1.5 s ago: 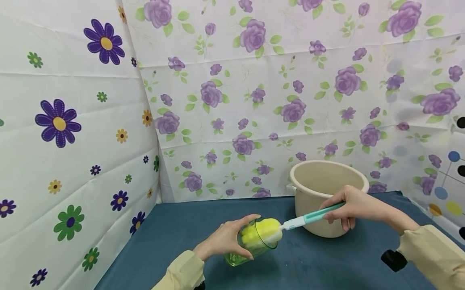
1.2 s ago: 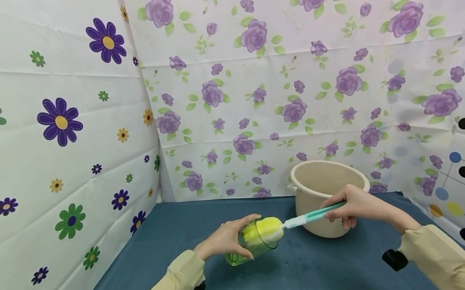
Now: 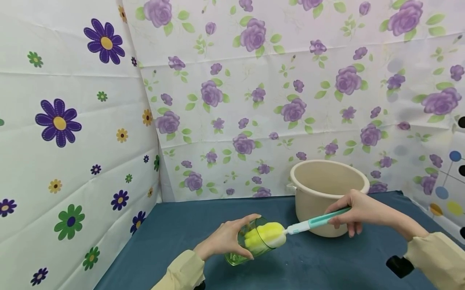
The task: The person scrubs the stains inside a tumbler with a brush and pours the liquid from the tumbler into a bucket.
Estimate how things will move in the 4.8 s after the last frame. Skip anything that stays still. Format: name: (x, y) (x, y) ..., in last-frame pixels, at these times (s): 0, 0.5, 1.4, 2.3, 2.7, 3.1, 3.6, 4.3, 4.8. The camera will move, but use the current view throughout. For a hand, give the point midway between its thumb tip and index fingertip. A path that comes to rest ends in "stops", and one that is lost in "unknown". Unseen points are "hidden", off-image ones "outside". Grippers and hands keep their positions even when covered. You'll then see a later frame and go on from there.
yellow sponge brush with teal handle: (298, 228) (297, 228) (298, 225) (300, 227) (299, 229) (293, 230) (289, 229) (289, 230) (285, 234)
right hand: (324, 216) (324, 217) (324, 215) (324, 216) (324, 217) (317, 218) (312, 217) (312, 219) (306, 222)

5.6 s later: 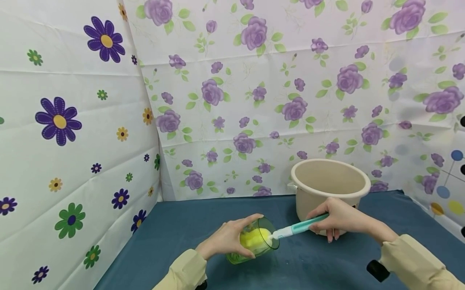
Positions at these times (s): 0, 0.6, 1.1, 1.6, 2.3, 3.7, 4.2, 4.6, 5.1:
yellow sponge brush with teal handle: (282, 233) (282, 232) (286, 229) (288, 231) (290, 227) (297, 226) stops
right hand: (303, 221) (303, 221) (307, 218) (310, 219) (314, 215) (323, 214) (321, 212) stops

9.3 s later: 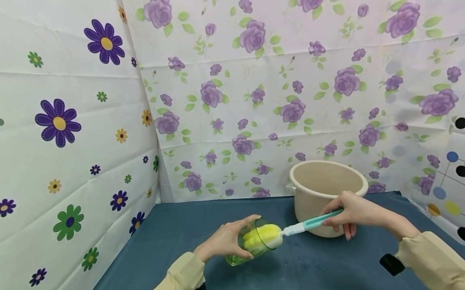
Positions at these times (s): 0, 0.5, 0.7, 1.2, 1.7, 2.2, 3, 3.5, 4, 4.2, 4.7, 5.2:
right hand: (316, 218) (317, 219) (316, 218) (312, 216) (313, 217) (313, 218) (310, 216) (309, 218) (308, 218) (308, 217) (308, 218) (307, 221)

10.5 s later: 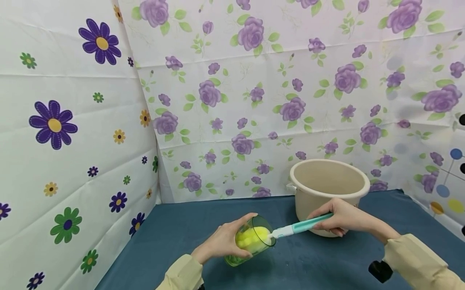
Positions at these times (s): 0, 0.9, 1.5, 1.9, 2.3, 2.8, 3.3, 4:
yellow sponge brush with teal handle: (283, 231) (277, 234) (275, 236) (280, 232) (282, 230) (286, 228) (286, 232) (287, 225)
right hand: (306, 221) (299, 224) (297, 225) (302, 221) (306, 219) (308, 217) (309, 219) (310, 214)

